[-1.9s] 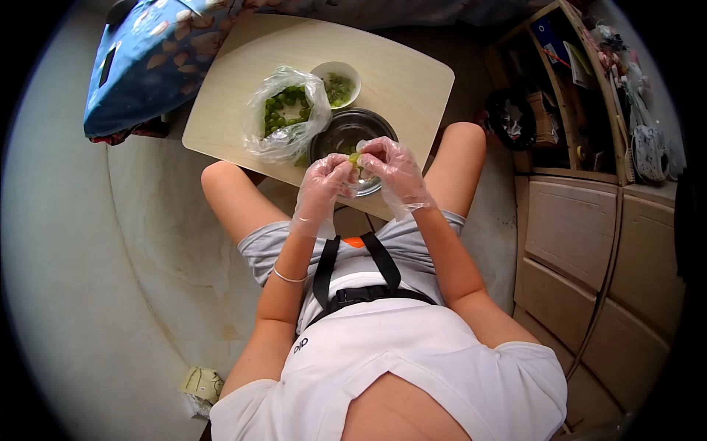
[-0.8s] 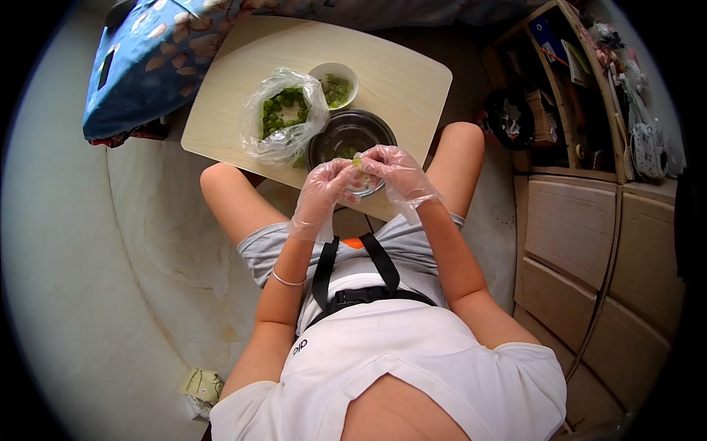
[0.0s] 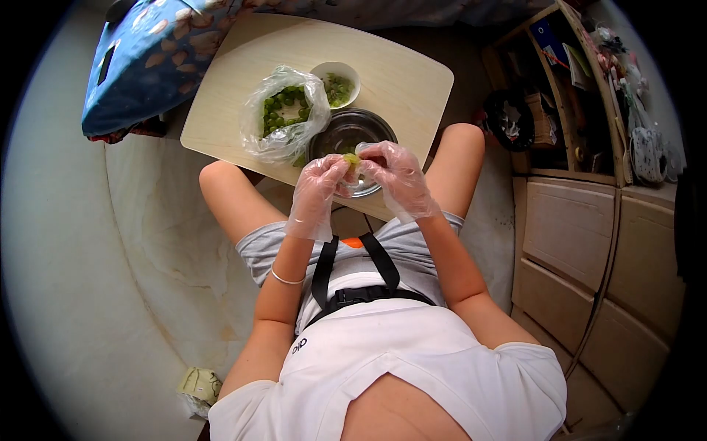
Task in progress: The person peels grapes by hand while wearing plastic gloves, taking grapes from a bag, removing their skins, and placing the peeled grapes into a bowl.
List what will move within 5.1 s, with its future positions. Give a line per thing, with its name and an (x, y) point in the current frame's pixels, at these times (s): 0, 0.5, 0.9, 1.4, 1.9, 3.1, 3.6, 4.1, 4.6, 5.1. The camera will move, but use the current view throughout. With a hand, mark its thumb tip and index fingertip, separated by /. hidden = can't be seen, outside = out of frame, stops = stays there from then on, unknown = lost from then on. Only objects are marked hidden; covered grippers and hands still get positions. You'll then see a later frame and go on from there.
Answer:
left hand: (345, 162)/(354, 165) (346, 164)/(353, 167) (348, 164)/(351, 165) (351, 167)/(352, 165) (352, 169)/(351, 167) (345, 167)/(350, 166) (351, 170)/(352, 164) (347, 164)/(350, 149) (334, 159)/(334, 156) (341, 168)/(340, 163)
right hand: (363, 168)/(359, 157) (361, 171)/(358, 162) (363, 170)/(359, 158) (360, 169)/(360, 164) (362, 166)/(360, 156) (362, 167)/(360, 170) (359, 168)/(358, 171) (377, 151)/(372, 150) (374, 104)/(368, 95) (334, 76)/(334, 73)

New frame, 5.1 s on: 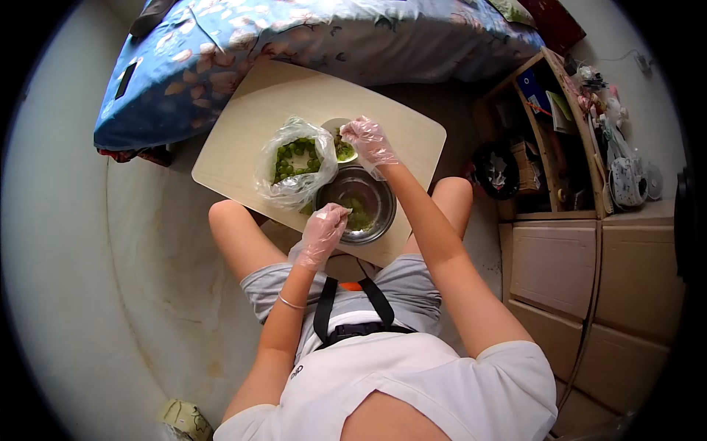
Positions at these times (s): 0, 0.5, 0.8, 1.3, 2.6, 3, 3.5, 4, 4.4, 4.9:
left hand: (348, 218)/(348, 213) (350, 215)/(348, 215) (296, 167)/(295, 168) (290, 164)/(289, 165) (357, 206)/(354, 195) (359, 213)/(356, 200) (354, 217)/(353, 210) (353, 218)/(349, 212) (344, 215)/(344, 212) (343, 205)/(349, 207)
right hand: (345, 135)/(346, 131) (355, 128)/(353, 130) (394, 150)/(374, 153) (402, 181)/(373, 189) (359, 212)/(357, 193) (360, 218)/(356, 197) (359, 213)/(357, 199) (359, 215)/(356, 198) (353, 218)/(351, 204) (379, 203)/(371, 190)

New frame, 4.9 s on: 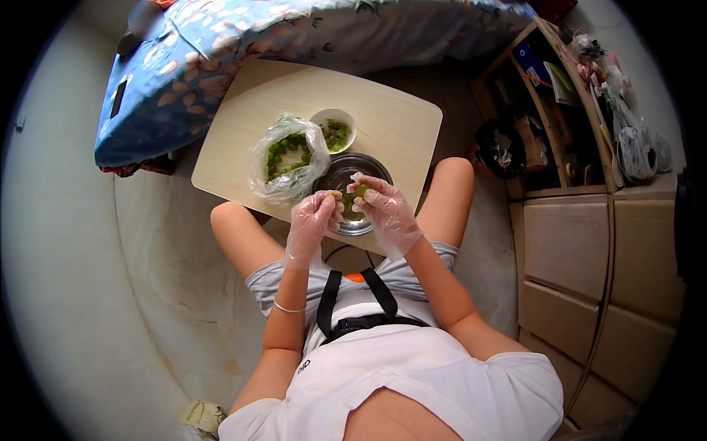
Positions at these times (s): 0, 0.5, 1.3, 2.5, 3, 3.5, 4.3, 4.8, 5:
green grape: (360, 191) (378, 191) (370, 189) (362, 193) (369, 188) (373, 192) (363, 198) (356, 189) (357, 192)
left hand: (333, 197)/(340, 198) (326, 155)/(323, 150) (362, 190)/(368, 180) (344, 191)/(348, 189) (324, 151)/(322, 144) (326, 121)/(327, 114) (355, 199)/(355, 194) (345, 191)/(344, 189) (347, 194)/(345, 191)
right hand: (368, 192)/(360, 180) (381, 193)/(375, 182) (376, 190)/(369, 180) (373, 194)/(364, 184) (379, 193)/(368, 178) (383, 193)/(370, 183) (368, 199)/(366, 194) (365, 193)/(361, 181) (360, 201)/(357, 185)

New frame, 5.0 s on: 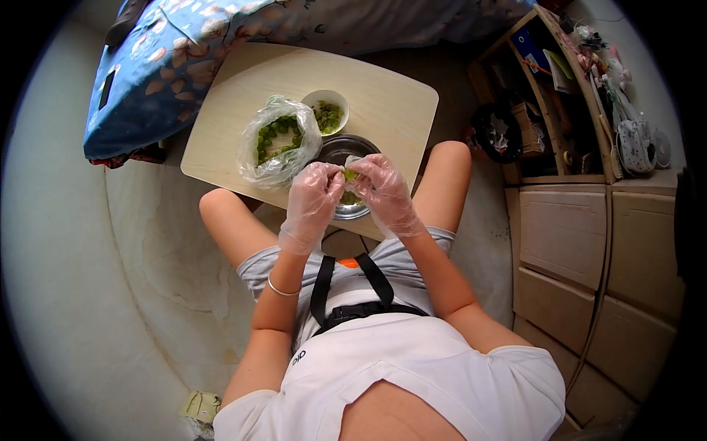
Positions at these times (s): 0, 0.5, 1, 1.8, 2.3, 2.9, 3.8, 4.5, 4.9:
green grape: (350, 174) (347, 182) (360, 170) (369, 172) (364, 171) (364, 169) (357, 179) stops
left hand: (340, 177)/(338, 173) (340, 181)/(344, 184) (318, 171)/(326, 169) (317, 112)/(317, 104) (322, 105)/(320, 102) (357, 173)/(358, 164) (348, 181)/(348, 175) (346, 185)/(346, 185) (339, 178)/(343, 180)
right hand: (354, 184)/(351, 167) (356, 183)/(349, 176) (373, 167)/(363, 157) (379, 172)/(369, 163) (373, 170)/(365, 162) (372, 171)/(366, 160) (368, 177)/(360, 167) (361, 186)/(355, 175) (371, 181)/(361, 173)

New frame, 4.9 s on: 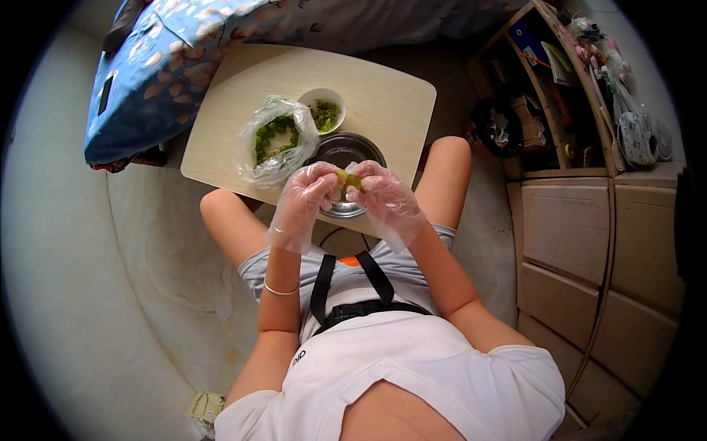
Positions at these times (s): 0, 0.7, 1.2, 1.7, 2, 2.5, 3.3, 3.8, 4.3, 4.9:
green grape: (352, 180) (366, 172) (365, 167) (359, 172) (359, 174) (359, 177) (367, 174) (367, 178) (347, 183) (342, 179)
left hand: (335, 176)/(339, 178) (313, 95)/(313, 89) (338, 123)/(334, 119) (352, 181)/(353, 166) (350, 185)/(352, 170) (349, 181)/(348, 174) (322, 140)/(324, 141) (318, 106)/(318, 101) (349, 192)/(349, 175) (345, 184)/(343, 172)
right hand: (367, 179)/(357, 171) (379, 169)/(362, 159) (375, 173)/(365, 159) (361, 181)/(361, 165) (360, 185)/(361, 168) (359, 188)/(361, 170) (378, 174)/(366, 163) (378, 179)/(368, 171) (353, 186)/(351, 177) (346, 184)/(345, 175)

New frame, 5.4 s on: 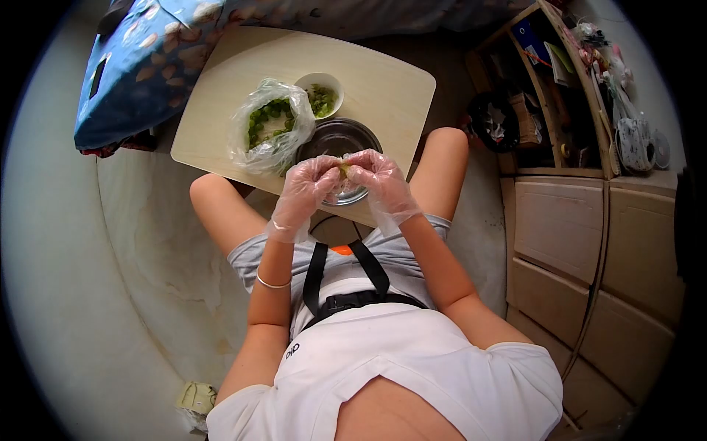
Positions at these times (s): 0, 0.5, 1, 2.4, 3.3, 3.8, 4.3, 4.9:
left hand: (338, 170)/(344, 168) (341, 172)/(344, 168) (341, 174)/(346, 175) (338, 172)/(337, 170) (333, 167)/(338, 161) (341, 166)/(345, 168) (323, 160)/(336, 162) (314, 162)/(319, 153)
right hand: (350, 169)/(346, 162) (349, 168)/(345, 162) (355, 166)/(350, 166) (348, 167)/(344, 157) (353, 165)/(349, 158) (347, 173)/(348, 169) (358, 161)/(348, 160) (371, 146)/(365, 136)

